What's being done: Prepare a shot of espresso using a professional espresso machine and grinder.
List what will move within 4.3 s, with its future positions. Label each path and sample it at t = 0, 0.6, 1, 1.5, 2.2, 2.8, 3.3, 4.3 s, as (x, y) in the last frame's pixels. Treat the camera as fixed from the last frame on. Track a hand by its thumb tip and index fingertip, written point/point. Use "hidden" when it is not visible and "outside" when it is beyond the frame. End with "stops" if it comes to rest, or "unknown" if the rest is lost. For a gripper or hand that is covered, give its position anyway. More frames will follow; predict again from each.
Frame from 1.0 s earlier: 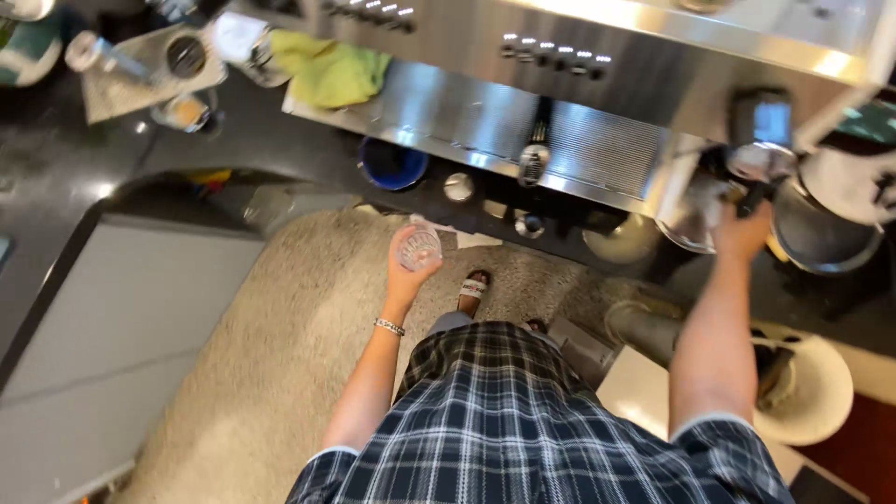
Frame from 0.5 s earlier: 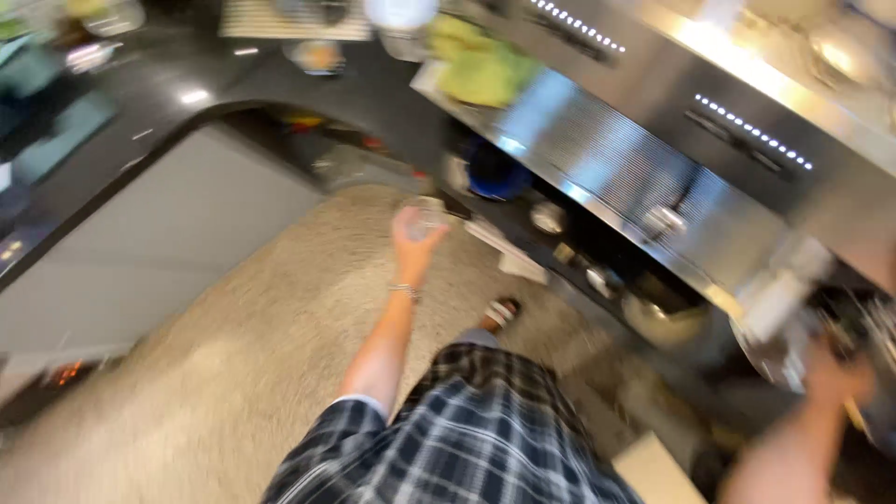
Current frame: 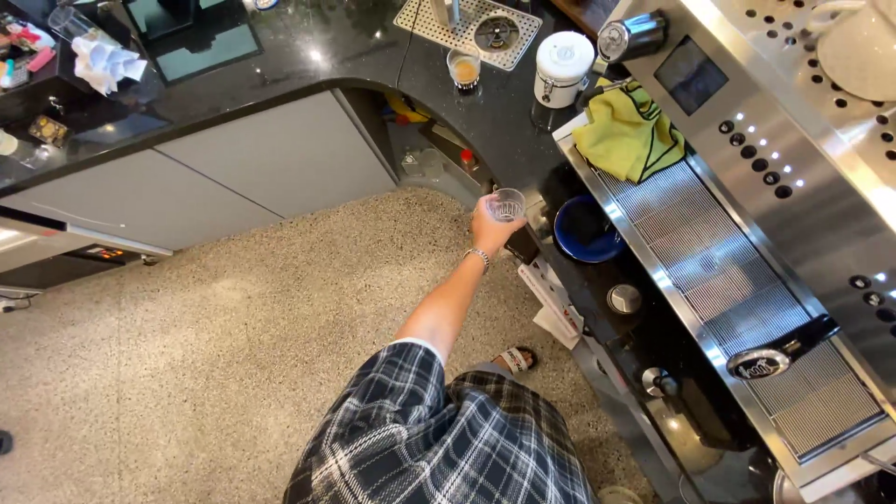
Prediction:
small clear glass: (505, 207) (525, 147) (532, 145) (575, 195) stops
left hand: (524, 218)/(496, 195) (530, 161)/(500, 139) (526, 158)/(490, 133) (616, 413)/(623, 407) outside outside outside outside

